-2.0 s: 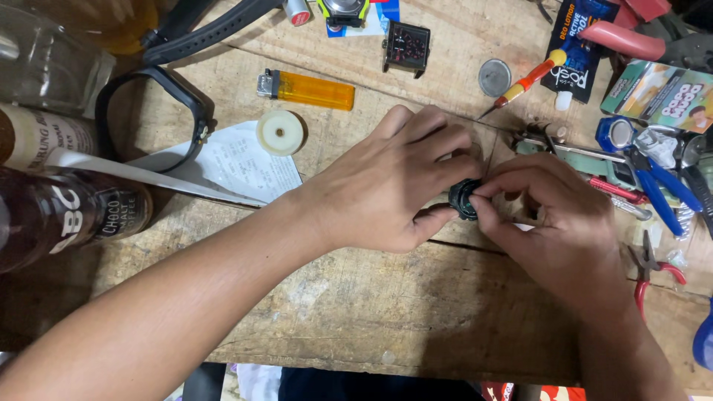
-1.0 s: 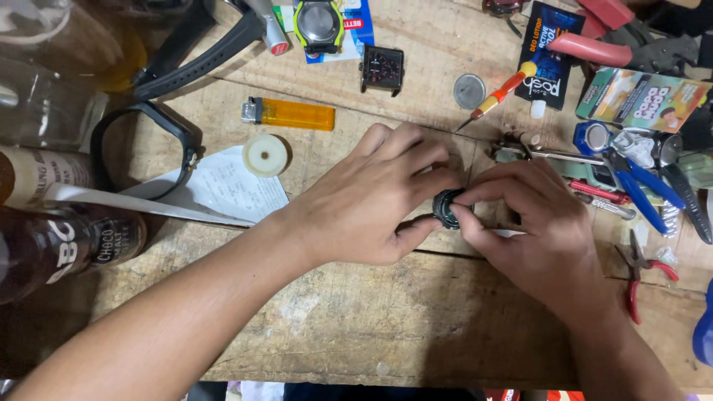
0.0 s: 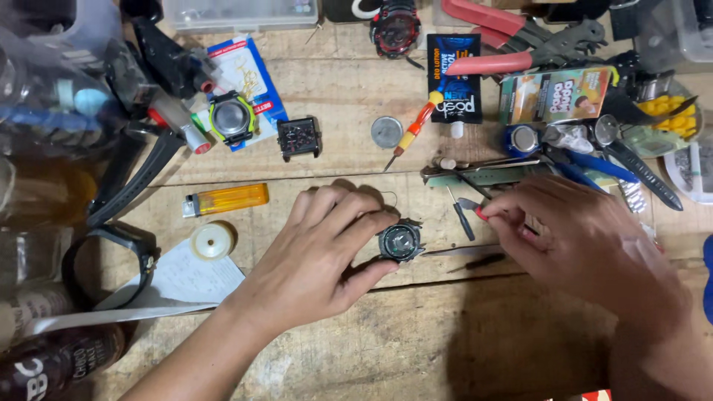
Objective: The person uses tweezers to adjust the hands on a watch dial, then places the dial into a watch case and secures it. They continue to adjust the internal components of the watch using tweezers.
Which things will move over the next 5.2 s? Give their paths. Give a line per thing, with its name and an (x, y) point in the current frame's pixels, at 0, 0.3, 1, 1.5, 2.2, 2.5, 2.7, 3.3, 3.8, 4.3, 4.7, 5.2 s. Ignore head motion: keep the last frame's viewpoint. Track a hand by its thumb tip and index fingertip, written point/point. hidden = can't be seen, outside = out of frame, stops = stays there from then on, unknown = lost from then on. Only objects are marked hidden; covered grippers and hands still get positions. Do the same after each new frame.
small black precision screwdriver: (461, 216) (461, 216) (471, 208) (480, 221) (463, 220) (587, 139) (680, 78) outside outside (536, 110) (450, 206) (433, 220)
right hand: (494, 222)/(495, 224) (501, 232)/(508, 234) (479, 222)/(497, 216) (478, 231)/(470, 218) (461, 228)/(456, 207) (505, 188)/(494, 172) (689, 82)/(668, 69) (659, 3)/outside (640, 20)/outside outside (464, 212)/(458, 205) (442, 223)/(448, 206)

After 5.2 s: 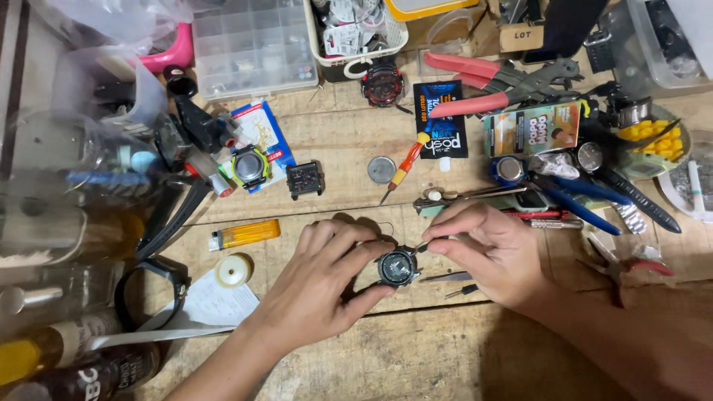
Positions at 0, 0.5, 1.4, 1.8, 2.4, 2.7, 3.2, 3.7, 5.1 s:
small black precision screwdriver: (424, 247) (436, 231) (428, 245) (433, 246) (432, 240) (431, 242) (429, 244) (429, 247) (428, 252)
right hand: (431, 250)/(434, 234) (438, 237)/(447, 221) (423, 254)/(418, 235) (432, 252)/(422, 238) (439, 246)/(425, 229) (435, 249)/(434, 221) (437, 249)/(437, 230) (434, 253)/(437, 230) (432, 256)/(430, 242)

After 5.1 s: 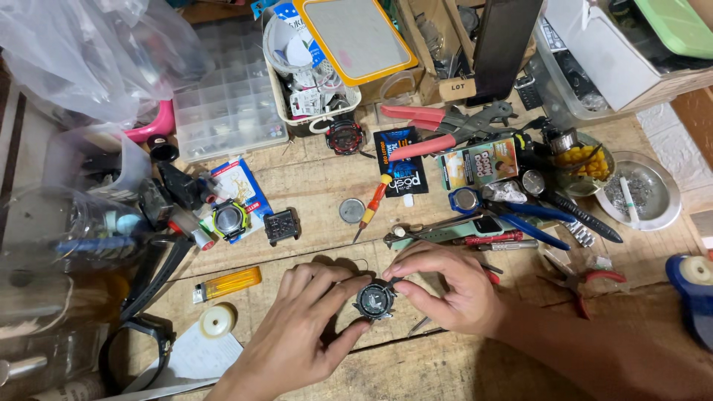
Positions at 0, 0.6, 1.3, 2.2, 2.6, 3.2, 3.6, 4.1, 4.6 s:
small black precision screwdriver: (393, 282) (393, 282) (394, 283) (388, 285) (388, 285) (382, 293) hidden hidden hidden
right hand: (398, 285)/(394, 272) (397, 286)/(395, 271) (396, 286)/(394, 271) (394, 285)/(390, 273) (393, 287)/(389, 273) (386, 290)/(378, 281) (392, 299)/(378, 290) (393, 300)/(376, 294) (391, 302)/(374, 294)

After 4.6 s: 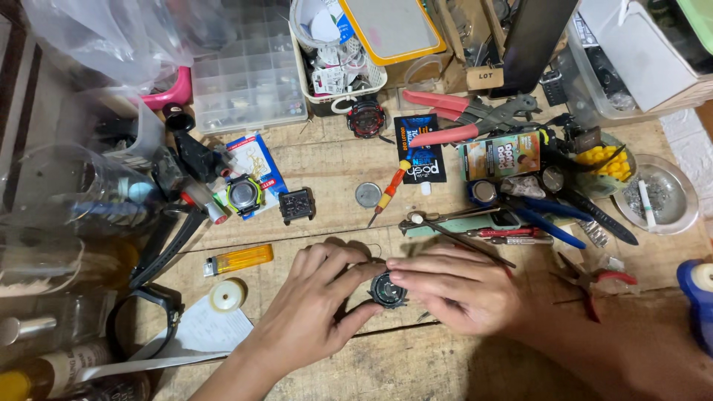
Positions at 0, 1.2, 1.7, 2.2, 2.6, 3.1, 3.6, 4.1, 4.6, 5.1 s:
right hand: (410, 286)/(393, 277) (403, 300)/(393, 284) (413, 291)/(392, 286) (411, 286)/(394, 282) (394, 308)/(389, 293) (404, 286)/(396, 277) (417, 269)/(411, 258) (414, 269)/(411, 260) (415, 270)/(411, 261) (403, 277)/(408, 264)

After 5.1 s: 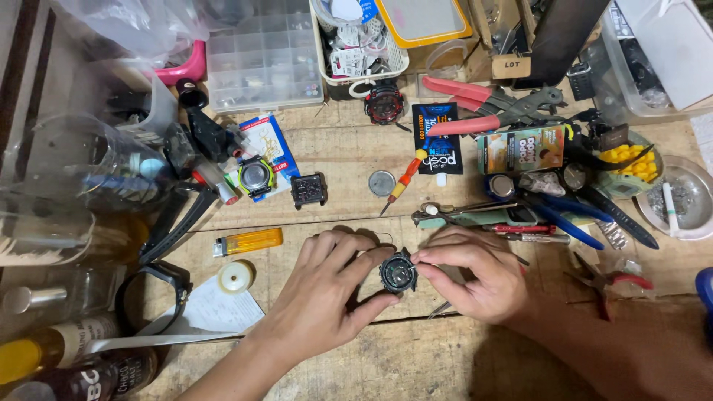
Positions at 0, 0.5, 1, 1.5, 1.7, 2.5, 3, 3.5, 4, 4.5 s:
right hand: (415, 268)/(422, 255) (405, 275)/(409, 261) (408, 277)/(408, 264) (410, 281)/(409, 266) (423, 276)/(407, 268) (408, 276)/(412, 263) (420, 269)/(404, 257) (409, 278)/(413, 261) (419, 263)/(424, 251) (418, 265)/(423, 251)

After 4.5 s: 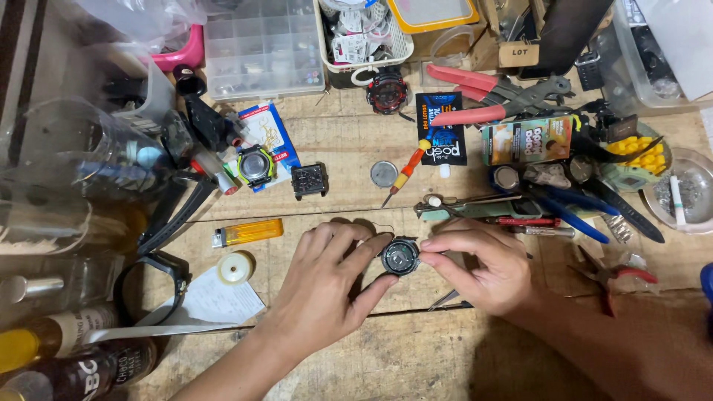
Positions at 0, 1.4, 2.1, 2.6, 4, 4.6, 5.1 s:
right hand: (421, 257)/(426, 243) (418, 260)/(425, 248) (415, 259)/(425, 244) (408, 273)/(419, 257) (425, 277)/(412, 265) (417, 280)/(413, 262) (413, 275)/(412, 262)

